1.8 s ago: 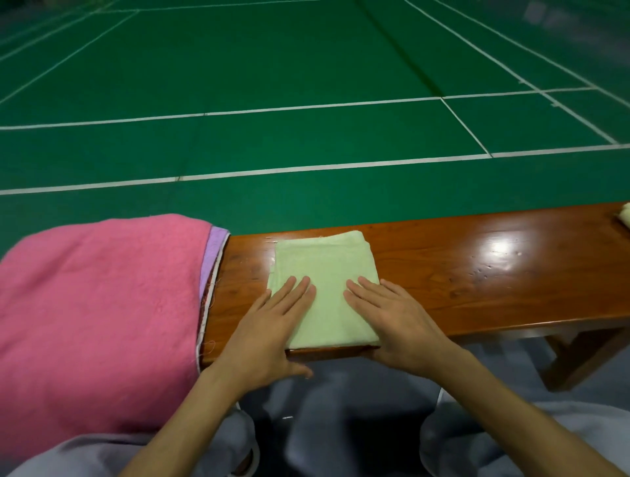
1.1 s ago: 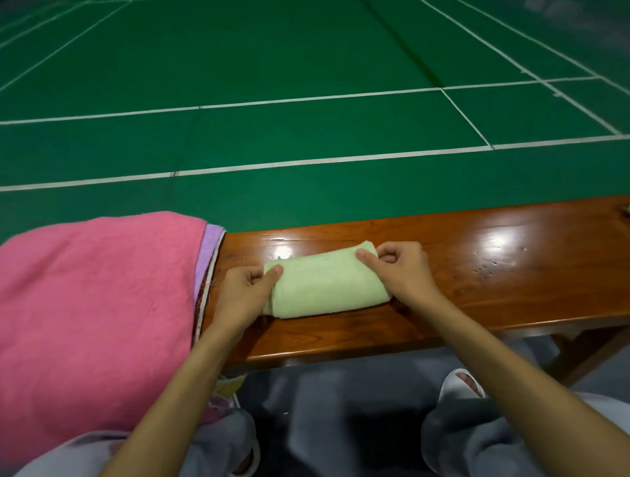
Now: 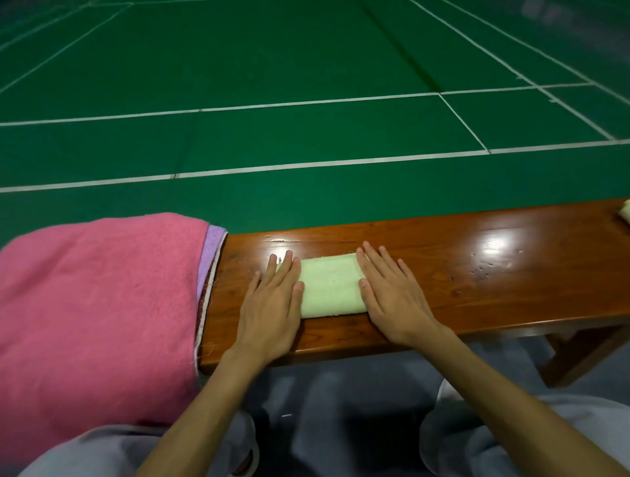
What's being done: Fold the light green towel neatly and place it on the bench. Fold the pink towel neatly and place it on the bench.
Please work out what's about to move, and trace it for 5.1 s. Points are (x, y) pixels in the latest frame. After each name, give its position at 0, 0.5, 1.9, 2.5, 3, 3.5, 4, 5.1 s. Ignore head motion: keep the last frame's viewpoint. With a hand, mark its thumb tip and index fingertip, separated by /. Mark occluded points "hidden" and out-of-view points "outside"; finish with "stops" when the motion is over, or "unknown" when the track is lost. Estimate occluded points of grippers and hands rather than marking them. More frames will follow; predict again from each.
light green towel: (330, 285) (326, 286) (537, 239) (611, 252) outside (620, 226) stops
pink towel: (100, 325) (100, 325) (100, 325) (100, 325) (100, 325) (100, 325) (100, 325) (225, 310)
left hand: (300, 281)/(296, 255) (309, 278)/(272, 287) (515, 209)/(495, 200) (602, 225)/(586, 210) outside (537, 245)/(528, 211) (140, 300)/(140, 269) (147, 256)/(143, 260)
right hand: (361, 278)/(360, 248) (354, 264)/(381, 288) (591, 242)/(603, 239) outside outside (573, 250)/(579, 220) (215, 290)/(223, 255) (338, 233)/(334, 233)

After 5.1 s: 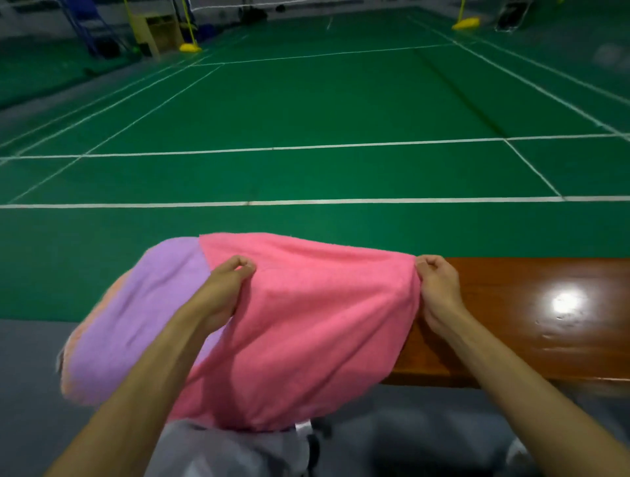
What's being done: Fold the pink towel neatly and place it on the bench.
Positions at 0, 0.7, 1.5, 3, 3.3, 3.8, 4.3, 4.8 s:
pink towel: (300, 325) (418, 322) (417, 325) (422, 318) (419, 322) (415, 317) (415, 315) (454, 184)
left hand: (252, 267)/(253, 270) (343, 292)/(339, 281) (375, 306)/(354, 275) (329, 280)/(325, 259) (323, 275)/(319, 260) (321, 285)/(316, 289) (317, 272)/(312, 278) (305, 191)/(296, 190)
right hand: (415, 264)/(413, 264) (498, 293)/(506, 276) (465, 300)/(474, 270) (520, 279)/(509, 256) (517, 287)/(500, 257) (513, 286)/(515, 279) (513, 269)/(516, 270) (585, 193)/(599, 192)

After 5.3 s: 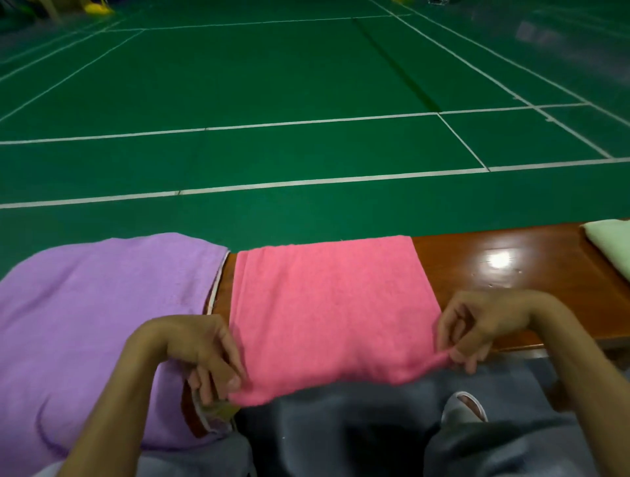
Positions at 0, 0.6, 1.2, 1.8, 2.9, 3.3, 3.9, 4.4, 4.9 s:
pink towel: (333, 315) (336, 314) (337, 314) (332, 313) (343, 314) (340, 307) (331, 293) (331, 281) (332, 300)
left hand: (235, 395)/(237, 388) (250, 269)/(251, 269) (281, 276)/(257, 250) (306, 314)/(283, 272) (259, 281)/(244, 260) (236, 276)/(236, 252) (224, 260)/(230, 243) (230, 322)/(234, 306) (317, 290)/(307, 259)
right hand: (452, 362)/(445, 357) (408, 276)/(418, 282) (406, 280)/(408, 267) (368, 306)/(381, 266) (415, 276)/(423, 237) (445, 258)/(434, 239) (436, 247)/(440, 232) (444, 313)/(443, 293) (345, 302)/(344, 267)

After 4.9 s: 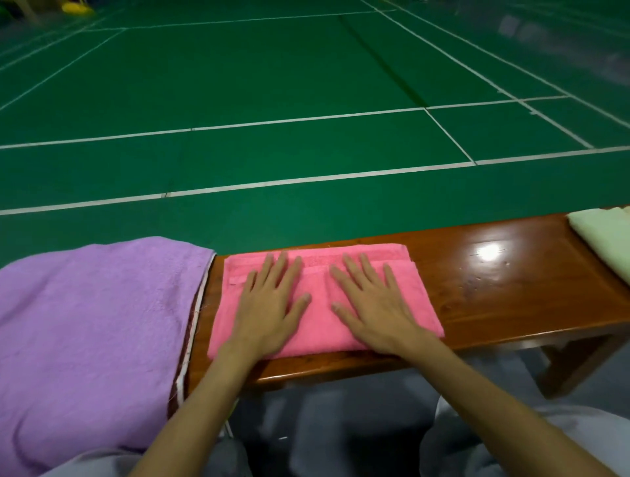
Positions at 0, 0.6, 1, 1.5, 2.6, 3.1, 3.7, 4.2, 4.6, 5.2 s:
pink towel: (323, 300) (327, 302) (335, 300) (346, 302) (304, 303) (306, 304) (313, 321) (313, 301) (313, 297) (311, 291)
left hand: (307, 291)/(297, 259) (281, 293)/(258, 259) (334, 313)/(318, 272) (299, 252)/(318, 249) (306, 308)/(299, 272) (280, 305)/(267, 269) (280, 386)/(293, 343) (269, 285)/(269, 312) (268, 273)/(267, 300) (313, 309)/(301, 275)
right hand: (335, 302)/(334, 266) (394, 269)/(417, 253) (400, 267)/(404, 261) (364, 266)/(374, 200) (314, 311)/(308, 270) (335, 300)/(334, 263) (364, 367)/(344, 334) (345, 271)/(351, 274) (343, 261)/(354, 269) (328, 315)/(320, 273)

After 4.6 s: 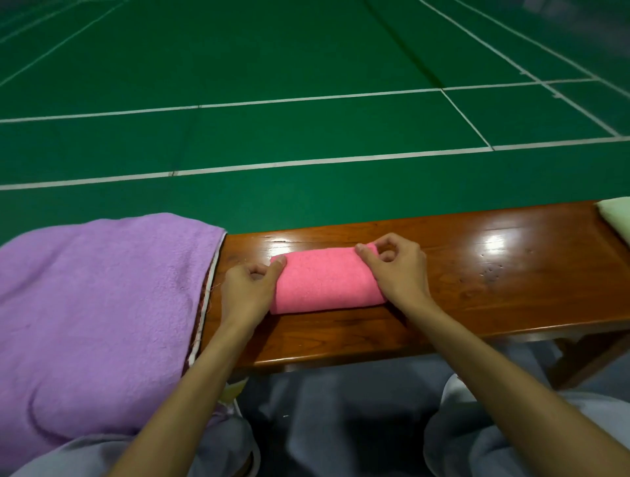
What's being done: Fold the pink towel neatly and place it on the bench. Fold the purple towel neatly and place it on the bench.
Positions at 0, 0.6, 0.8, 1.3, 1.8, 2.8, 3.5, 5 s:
pink towel: (327, 279) (324, 273) (325, 274) (322, 275) (330, 273) (583, 232) outside hidden
purple towel: (103, 321) (103, 321) (103, 321) (103, 321) (103, 321) hidden hidden (86, 348)
left hand: (282, 253)/(279, 281) (327, 291)/(315, 256) (322, 287)/(305, 253) (280, 256)/(281, 242) (307, 268)/(281, 278) (542, 200)/(520, 200) outside outside
right hand: (359, 244)/(370, 252) (343, 298)/(335, 255) (357, 293)/(354, 251) (354, 290)/(354, 243) (354, 255)/(373, 271) (610, 232)/(616, 242) outside (183, 273)/(186, 280)

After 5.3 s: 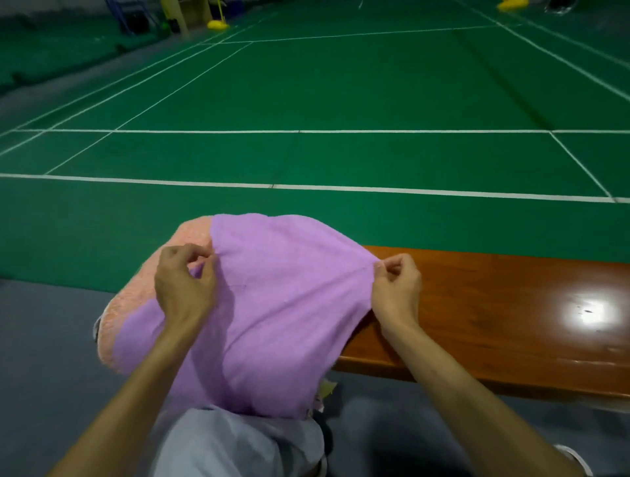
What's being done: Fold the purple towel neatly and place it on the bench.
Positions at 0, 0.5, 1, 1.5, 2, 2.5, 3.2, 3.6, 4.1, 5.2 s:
purple towel: (271, 310) (467, 336) (483, 329) (478, 329) (479, 332) (504, 333) (494, 331) (489, 325) (532, 195) (465, 318)
left hand: (211, 260)/(214, 257) (385, 283)/(386, 285) (453, 318)/(435, 276) (431, 302)/(408, 269) (387, 294)/(383, 300) (399, 285)/(389, 262) (374, 268)/(373, 256) (373, 247)/(371, 254) (391, 175)/(387, 175) (443, 302)/(432, 270)
right hand: (381, 262)/(380, 267) (541, 285)/(553, 284) (484, 317)/(479, 279) (544, 304)/(552, 277) (561, 311)/(570, 319) (620, 311)/(598, 277) (629, 293)/(619, 277) (615, 265)/(612, 266) outside (480, 314)/(471, 279)

